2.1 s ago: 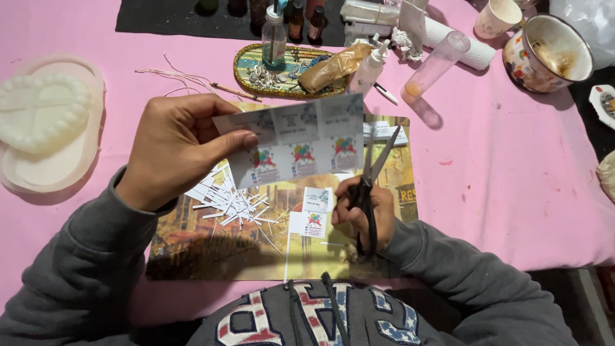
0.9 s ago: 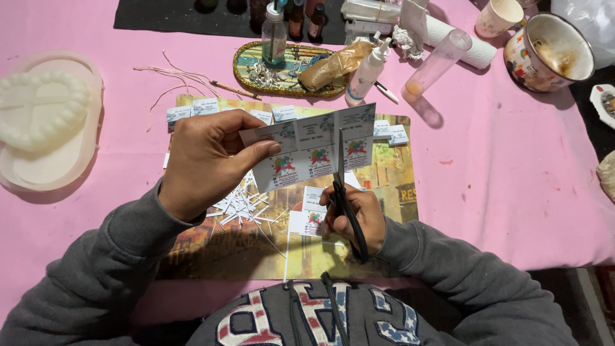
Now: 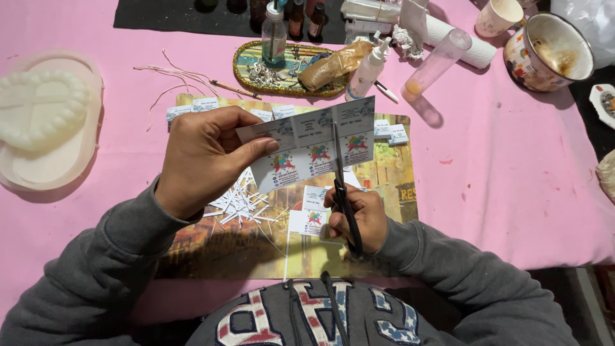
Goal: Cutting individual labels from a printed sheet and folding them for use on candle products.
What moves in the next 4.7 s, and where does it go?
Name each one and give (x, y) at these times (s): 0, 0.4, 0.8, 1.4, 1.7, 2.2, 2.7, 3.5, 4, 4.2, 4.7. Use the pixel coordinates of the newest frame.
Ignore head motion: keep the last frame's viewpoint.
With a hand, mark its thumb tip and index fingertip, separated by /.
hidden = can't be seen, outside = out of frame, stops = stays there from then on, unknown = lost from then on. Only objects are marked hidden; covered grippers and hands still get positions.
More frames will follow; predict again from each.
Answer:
black-handled scissors: (341, 188) (342, 187) (344, 191) (346, 195) (347, 195) (349, 198) (359, 183) (330, 196) stops
printed label sheet, trimmed to one label: (308, 144) (309, 144) (309, 154) (300, 166) (301, 170) (304, 176) (298, 152) (312, 150) stops
left hand: (270, 145)/(269, 134) (270, 145)/(268, 135) (275, 151)/(272, 140) (279, 159)/(277, 149) (281, 162)/(276, 152) (284, 167)/(278, 158) (276, 147)/(268, 134) (293, 151)/(282, 140) stops
right hand: (329, 213)/(327, 206) (328, 215)/(328, 207) (329, 214)/(329, 208) (330, 213)/(329, 206) (331, 213)/(331, 207) (330, 213)/(326, 201) (356, 218)/(334, 191) (334, 234)/(319, 218) (333, 232)/(316, 211) stops

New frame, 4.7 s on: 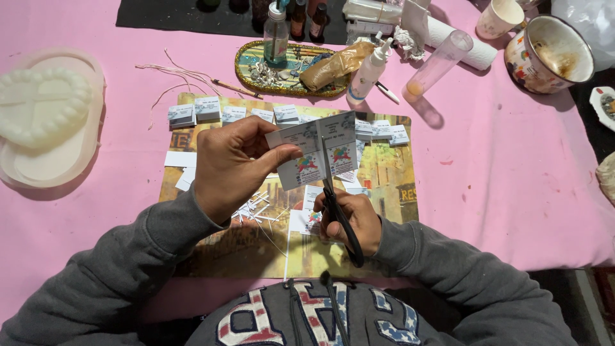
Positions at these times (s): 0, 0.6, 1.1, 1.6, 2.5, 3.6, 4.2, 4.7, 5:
black-handled scissors: (331, 194) (331, 192) (331, 190) (332, 192) (337, 200) (378, 171) (397, 128) (328, 199) (328, 191)
printed label sheet, trimmed to one label: (312, 150) (311, 149) (311, 149) (309, 153) (307, 171) (317, 168) (330, 168) (298, 131) (309, 140)
printed label with colorful logo: hidden hidden hidden (341, 142) (346, 151) hidden (364, 210) stops
left hand: (294, 151)/(283, 143) (292, 149)/(283, 143) (293, 151)/(282, 143) (295, 153)/(284, 146) (301, 162)/(295, 156) (307, 165)/(309, 159) (315, 187)/(317, 181) (290, 153)/(288, 143) (301, 164)/(299, 153)
right hand: (334, 233)/(317, 210) (327, 229)/(318, 210) (323, 223)/(321, 212) (323, 221)/(323, 213) (320, 220)/(323, 211) (340, 202)/(346, 168) (347, 160)/(361, 133) (336, 237)/(306, 202) (330, 229)/(308, 196)

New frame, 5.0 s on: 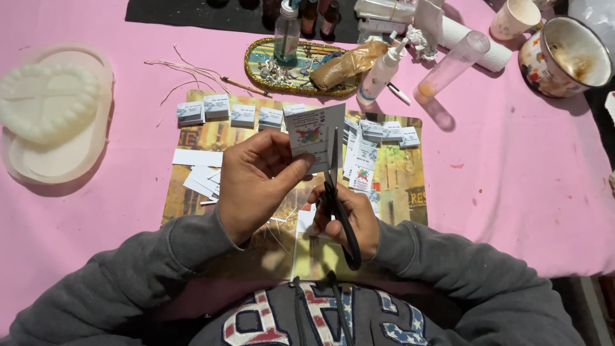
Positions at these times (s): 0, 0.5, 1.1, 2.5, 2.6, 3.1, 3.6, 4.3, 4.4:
printed label sheet, trimmed to one label: (315, 138) (319, 141) (320, 143) (320, 144) (320, 144) (316, 141) (314, 140) (309, 143) (304, 148)
right hand: (335, 228)/(313, 195) (339, 228)/(314, 194) (337, 228)/(313, 193) (336, 228)/(313, 191) (336, 228)/(313, 193) (332, 226)/(316, 196) (326, 223)/(319, 200) (316, 220)/(319, 207) (316, 223)/(319, 209)

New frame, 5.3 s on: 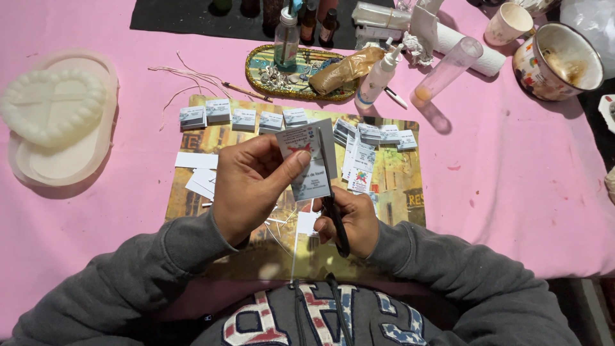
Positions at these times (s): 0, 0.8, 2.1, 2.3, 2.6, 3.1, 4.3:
black-handled scissors: (330, 196) (332, 195) (342, 187) stops
white paper strip offcut: (329, 148) (316, 120) (317, 177) stops
left hand: (302, 159)/(306, 158) (307, 164)/(310, 163) (299, 161)/(308, 129) (301, 162)/(310, 133) stops
right hand: (313, 221)/(311, 210) (317, 218)/(315, 209) (352, 228)/(326, 201) stops

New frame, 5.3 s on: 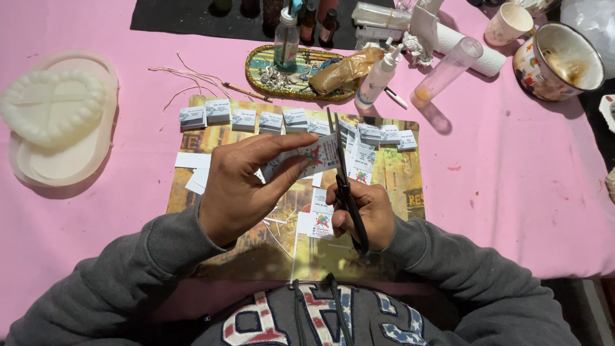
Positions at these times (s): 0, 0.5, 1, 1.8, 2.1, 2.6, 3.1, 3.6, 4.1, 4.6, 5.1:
black-handled scissors: (344, 185) (345, 182) (360, 173) (363, 175) (388, 162) (344, 185) stops
printed label sheet, trimmed to one label: (303, 159) (304, 160) (297, 142) (308, 156) (319, 166) (304, 153) stops
left hand: (303, 167)/(313, 136) (304, 171)/(314, 138) (296, 148)/(289, 144) (306, 163)/(304, 155) (320, 176)/(321, 163) (302, 162)/(292, 159) stops
right hand: (334, 210)/(327, 197) (329, 211)/(332, 203) (348, 204)/(335, 187) (333, 199)/(338, 178) (347, 180)/(357, 165) (351, 221)/(321, 194) (346, 217)/(323, 190) (344, 218)/(323, 191) (344, 217)/(323, 188) (343, 217)/(326, 195) (335, 214)/(329, 201)

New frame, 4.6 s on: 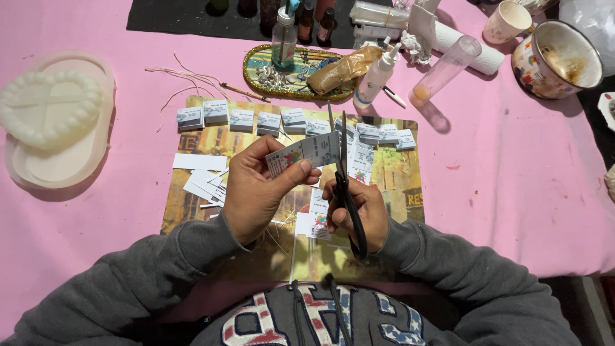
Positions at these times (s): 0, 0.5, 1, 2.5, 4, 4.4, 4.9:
black-handled scissors: (343, 183) (343, 183) (344, 182) (336, 240) stops
printed label sheet, trimmed to one label: (304, 154) (303, 154) (303, 153) (314, 159) (330, 184) (322, 178) (318, 185)
left hand: (303, 165)/(293, 163) (302, 164)/(293, 162) (303, 164)/(294, 164) (312, 172)/(305, 152) (336, 198)/(336, 164) (321, 190)/(333, 162) (317, 197)/(317, 168)
right hand: (342, 217)/(325, 195) (334, 213)/(328, 201) (334, 211)/(330, 204) (351, 167)/(355, 134) (344, 189)/(337, 186) (339, 180)/(341, 156) (324, 197)/(324, 179)

